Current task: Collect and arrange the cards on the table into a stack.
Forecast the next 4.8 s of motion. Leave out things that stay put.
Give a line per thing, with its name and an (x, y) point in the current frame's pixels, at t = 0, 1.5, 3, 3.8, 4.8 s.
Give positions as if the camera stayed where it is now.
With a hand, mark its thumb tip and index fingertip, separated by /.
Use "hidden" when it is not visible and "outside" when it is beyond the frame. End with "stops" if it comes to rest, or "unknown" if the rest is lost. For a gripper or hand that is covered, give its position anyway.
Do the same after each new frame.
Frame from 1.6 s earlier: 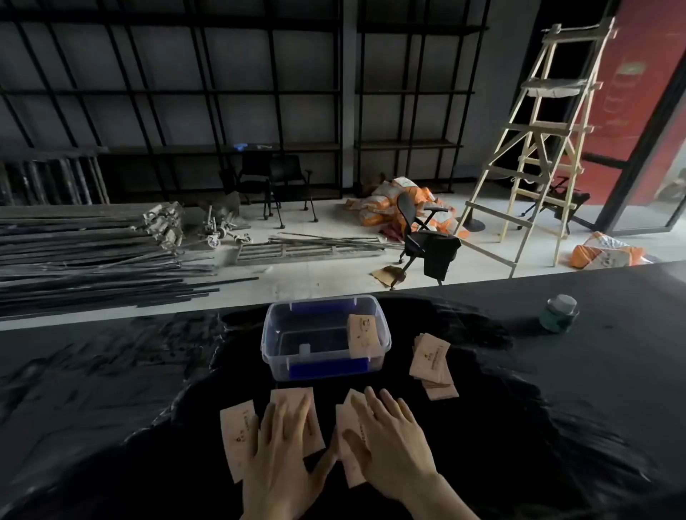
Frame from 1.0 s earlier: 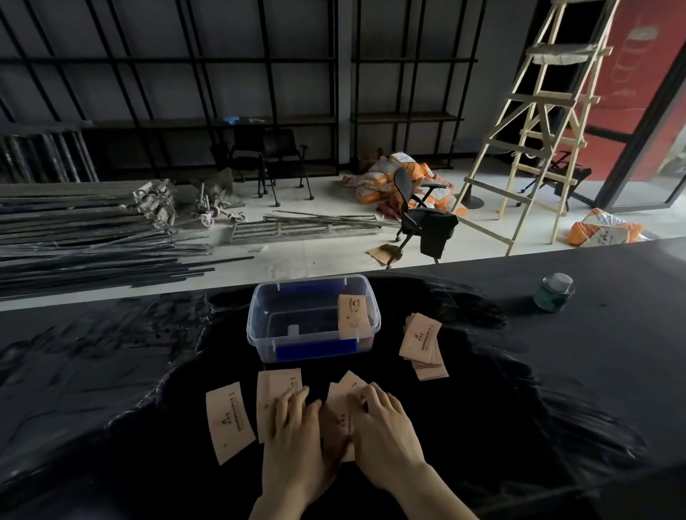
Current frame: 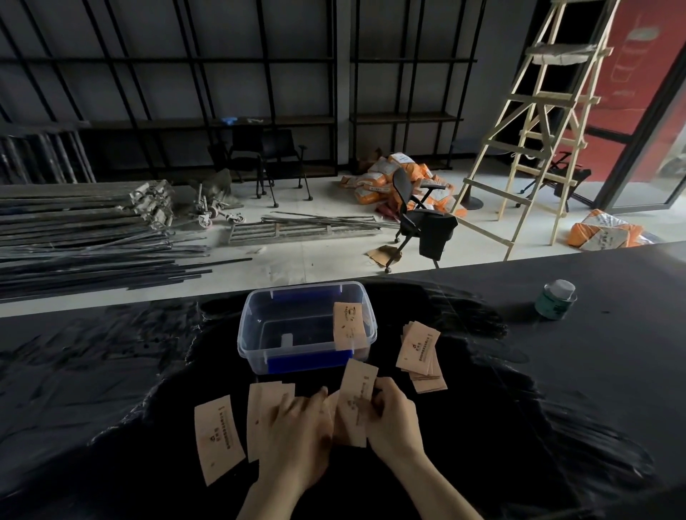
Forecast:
stack of brown cards: (356, 402) (317, 405) (305, 407) (268, 416) (318, 395)
brown card: (218, 439) (218, 439) (218, 439) (226, 418) hidden
left hand: (337, 428)/(325, 379) (280, 394)/(270, 378) (283, 406)/(285, 384) (218, 440)/(207, 407) (325, 404)/(307, 390)
right hand: (356, 402)/(366, 388) (316, 409)/(326, 389) (311, 411)/(307, 408) (269, 419)/(274, 403) (325, 397)/(323, 389)

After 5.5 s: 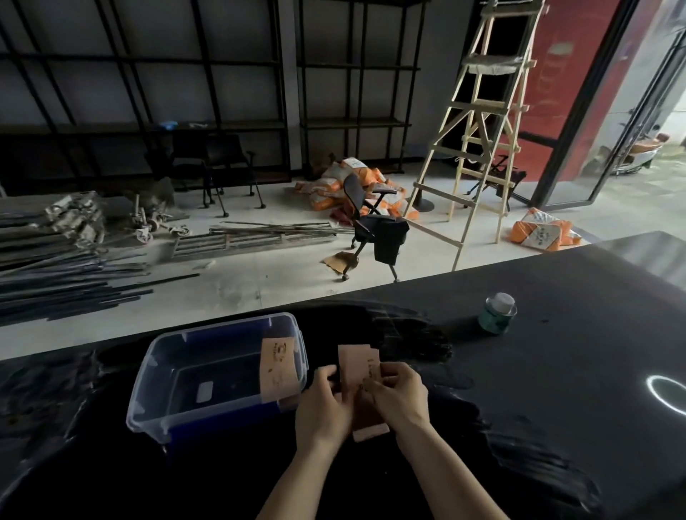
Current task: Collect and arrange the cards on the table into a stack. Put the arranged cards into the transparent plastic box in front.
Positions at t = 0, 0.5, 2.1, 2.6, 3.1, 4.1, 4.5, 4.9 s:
stack of brown cards: (359, 381) (360, 390) hidden hidden (218, 478) (201, 487) (201, 488) (214, 491)

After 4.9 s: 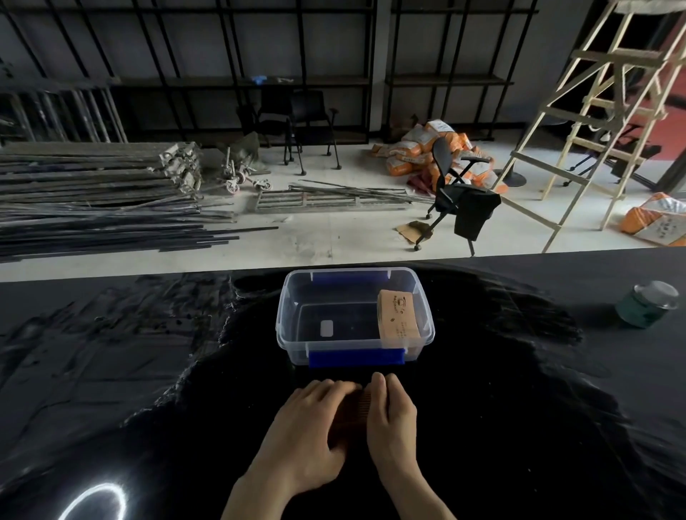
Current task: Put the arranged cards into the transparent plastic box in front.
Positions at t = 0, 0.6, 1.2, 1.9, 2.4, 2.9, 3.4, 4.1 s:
stack of brown cards: (353, 414) (352, 382) (358, 395) (358, 390) (317, 364) (328, 322) (355, 335) (363, 358)
transparent plastic box with blue latches: (355, 315) (355, 315) (355, 315) (355, 315) (355, 314) (359, 326) (350, 356) (350, 356)
left hand: (355, 438)/(367, 384) (361, 400)/(341, 370) (356, 425)/(346, 381) (354, 409)/(347, 368) (310, 374)/(300, 343) (325, 320)/(307, 302) (355, 331)/(338, 325) (366, 358)/(341, 340)
right hand: (377, 374)/(365, 392) (357, 391)/(366, 353) (365, 384)/(350, 375) (368, 382)/(360, 369) (352, 361)/(353, 326) (337, 395)/(346, 354) (435, 356)/(442, 327) (448, 357)/(460, 326)

